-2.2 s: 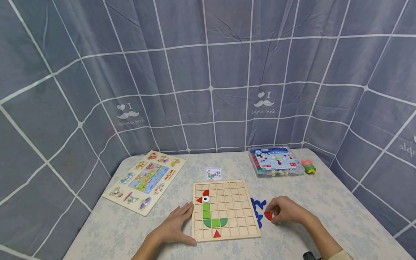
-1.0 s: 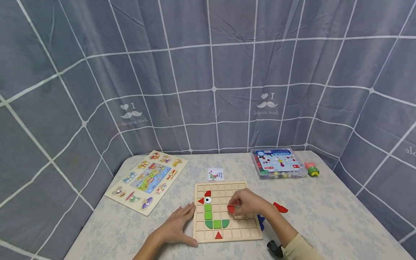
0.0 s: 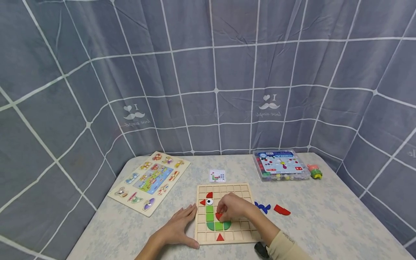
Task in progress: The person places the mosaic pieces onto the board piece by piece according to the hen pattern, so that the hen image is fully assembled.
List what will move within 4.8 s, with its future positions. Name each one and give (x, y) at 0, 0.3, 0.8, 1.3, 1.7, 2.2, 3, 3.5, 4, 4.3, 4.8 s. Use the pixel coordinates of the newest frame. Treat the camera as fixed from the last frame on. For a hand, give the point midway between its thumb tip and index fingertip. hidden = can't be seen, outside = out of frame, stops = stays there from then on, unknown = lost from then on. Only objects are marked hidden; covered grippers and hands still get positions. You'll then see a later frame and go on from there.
red square mosaic piece: (278, 209) (278, 209) (278, 209) (278, 209) hidden hidden (279, 208) (278, 207) (276, 206) (270, 206) (252, 208)
right hand: (217, 220) (216, 219) (217, 219) (230, 214) (244, 214) (261, 213) (274, 211) (276, 212) (275, 210) (268, 209) (251, 211)

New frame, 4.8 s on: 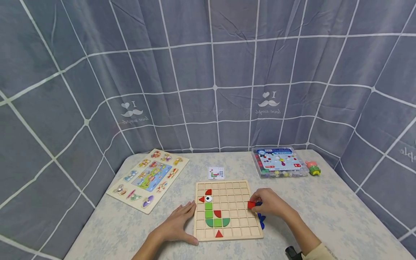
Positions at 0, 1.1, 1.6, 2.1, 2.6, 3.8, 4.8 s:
red square mosaic piece: (251, 205) (226, 212) stops
right hand: (249, 208) (224, 215) (223, 216) (227, 214) (238, 210) (276, 209) (281, 211)

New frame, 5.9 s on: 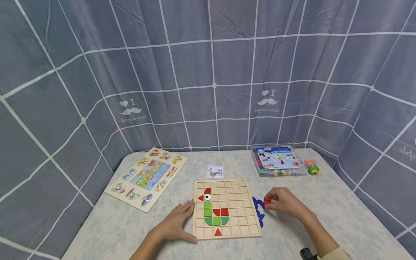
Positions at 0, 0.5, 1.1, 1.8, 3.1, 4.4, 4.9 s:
red quarter-circle mosaic piece: (267, 202) (253, 202) (236, 210) (232, 211) stops
right hand: (263, 206) (248, 205) (232, 213) (228, 215) (258, 201) (265, 207) (263, 205)

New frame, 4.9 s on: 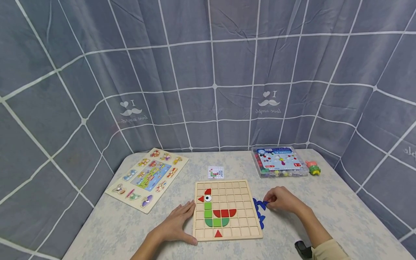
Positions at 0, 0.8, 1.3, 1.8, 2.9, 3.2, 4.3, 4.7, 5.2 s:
blue teardrop mosaic piece: (265, 203) (248, 202) (234, 205) stops
right hand: (264, 207) (245, 205) (231, 207) (230, 208) (238, 205) (247, 205) (266, 211) (269, 214) (268, 214)

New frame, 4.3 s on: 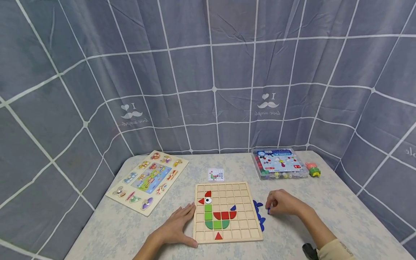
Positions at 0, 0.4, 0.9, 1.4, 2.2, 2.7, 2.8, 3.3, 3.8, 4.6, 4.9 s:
blue teardrop mosaic piece: (268, 211) (271, 213) (271, 213) (267, 210) (247, 202) (241, 200) stops
right hand: (266, 213) (270, 215) (268, 216) (264, 213) (246, 205) (240, 203) stops

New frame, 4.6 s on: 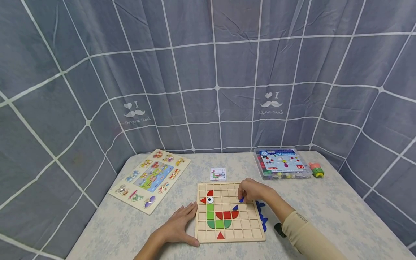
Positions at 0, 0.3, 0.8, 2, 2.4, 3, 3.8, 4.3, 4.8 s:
blue teardrop mosaic piece: (262, 204) (262, 204) (262, 204) (258, 199) (259, 198) (260, 198) (247, 204) (243, 207) (243, 208)
right hand: (241, 202) (241, 202) (252, 204) (256, 202) (258, 201) (258, 201) (246, 205) (241, 209) (241, 209)

